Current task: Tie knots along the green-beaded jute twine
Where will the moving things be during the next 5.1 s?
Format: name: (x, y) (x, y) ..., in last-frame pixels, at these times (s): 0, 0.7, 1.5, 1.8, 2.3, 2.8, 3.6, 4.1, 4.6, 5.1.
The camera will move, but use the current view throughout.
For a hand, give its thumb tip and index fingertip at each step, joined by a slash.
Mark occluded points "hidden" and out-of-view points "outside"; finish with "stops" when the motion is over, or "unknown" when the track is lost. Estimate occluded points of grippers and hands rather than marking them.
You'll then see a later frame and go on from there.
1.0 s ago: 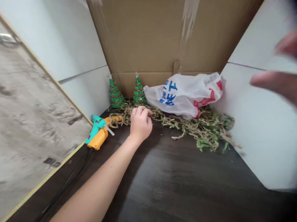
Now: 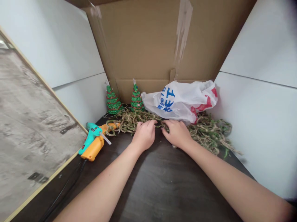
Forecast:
left hand: (153, 126)/(157, 124) (155, 127)/(157, 126) (157, 126)/(159, 127) (157, 127)/(157, 128) (154, 125)/(157, 126) (155, 126)/(159, 126) (155, 127)/(158, 127) (155, 127)/(157, 128) (157, 129)/(158, 130) (157, 127)/(159, 128)
right hand: (163, 127)/(162, 124) (164, 125)/(159, 119) (164, 126)/(160, 122) (162, 126)/(160, 126) (161, 126)/(159, 126) (161, 127)/(158, 125) (161, 126)/(159, 127) (160, 129)/(160, 133) stops

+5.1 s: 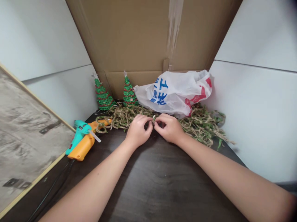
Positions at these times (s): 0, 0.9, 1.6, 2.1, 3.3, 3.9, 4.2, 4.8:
right hand: (155, 123)/(155, 126) (155, 122)/(156, 124) (156, 123)/(153, 123) (157, 122)/(155, 123) (155, 121)/(151, 114) (157, 122)/(154, 121) (156, 121)/(152, 123) (155, 119)/(153, 120)

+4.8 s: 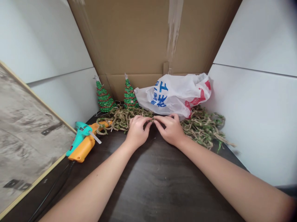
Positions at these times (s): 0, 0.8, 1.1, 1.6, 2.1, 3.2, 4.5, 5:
right hand: (155, 121)/(153, 122) (156, 123)/(153, 125) (156, 124)/(157, 128) (157, 122)/(155, 125) (155, 124)/(152, 125) (157, 123)/(156, 124) (156, 125)/(157, 128) (157, 124)/(158, 126)

